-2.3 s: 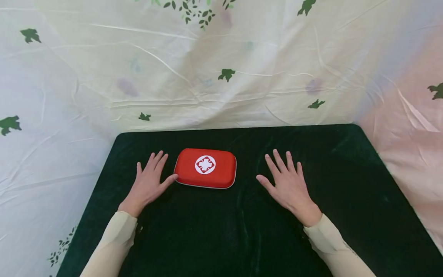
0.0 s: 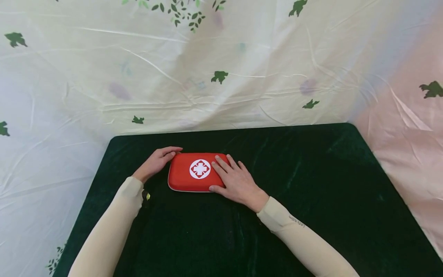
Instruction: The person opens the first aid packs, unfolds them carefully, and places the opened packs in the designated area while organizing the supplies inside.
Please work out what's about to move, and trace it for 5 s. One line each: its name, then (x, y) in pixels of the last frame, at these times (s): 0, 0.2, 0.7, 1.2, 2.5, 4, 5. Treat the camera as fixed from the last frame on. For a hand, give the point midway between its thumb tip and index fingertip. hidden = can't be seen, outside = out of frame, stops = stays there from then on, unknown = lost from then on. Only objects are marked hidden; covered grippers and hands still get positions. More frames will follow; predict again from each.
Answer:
left hand: (179, 152) (178, 155) (177, 158) (175, 157) (168, 163) (165, 174) (164, 182)

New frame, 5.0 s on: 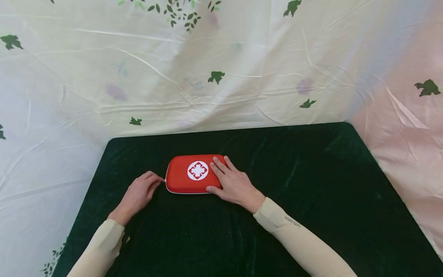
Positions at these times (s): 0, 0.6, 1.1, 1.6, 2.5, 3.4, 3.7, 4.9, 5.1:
left hand: (162, 183) (162, 188) (164, 192) (165, 196) (173, 201) (181, 202) (185, 203) (184, 201) (183, 198)

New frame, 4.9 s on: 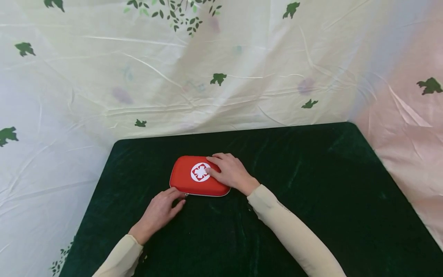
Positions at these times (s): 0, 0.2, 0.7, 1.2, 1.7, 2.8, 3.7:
red first aid case: (201, 175) (202, 176) (206, 178) (210, 177) stops
left hand: (187, 200) (187, 198) (185, 189) (187, 180) (190, 173) (189, 170) (188, 174)
right hand: (208, 164) (212, 167) (219, 178) (222, 185) (224, 194) (216, 184) (216, 185)

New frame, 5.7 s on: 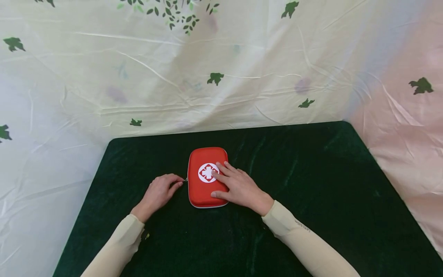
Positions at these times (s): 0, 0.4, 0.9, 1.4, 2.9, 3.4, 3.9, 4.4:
left hand: (184, 184) (184, 188) (184, 192) (184, 197) (191, 214) (194, 214) stops

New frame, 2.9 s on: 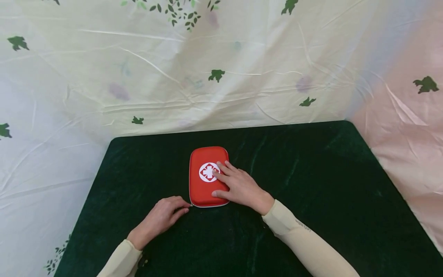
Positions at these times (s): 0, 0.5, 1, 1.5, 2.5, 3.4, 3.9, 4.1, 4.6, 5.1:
red first aid case: (210, 176) (209, 175) (209, 174) (210, 175) (220, 173) (227, 175) stops
left hand: (191, 209) (194, 210) (195, 209) (196, 210) (193, 195) (195, 177) (196, 171) (195, 170) (194, 171) (194, 175)

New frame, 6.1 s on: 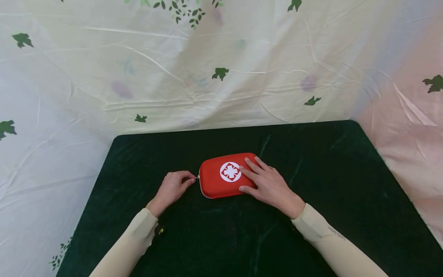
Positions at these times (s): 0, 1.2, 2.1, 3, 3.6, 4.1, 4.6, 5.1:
left hand: (196, 181) (196, 190) (199, 196) (203, 202) (208, 206) (210, 207) (204, 195) (211, 166)

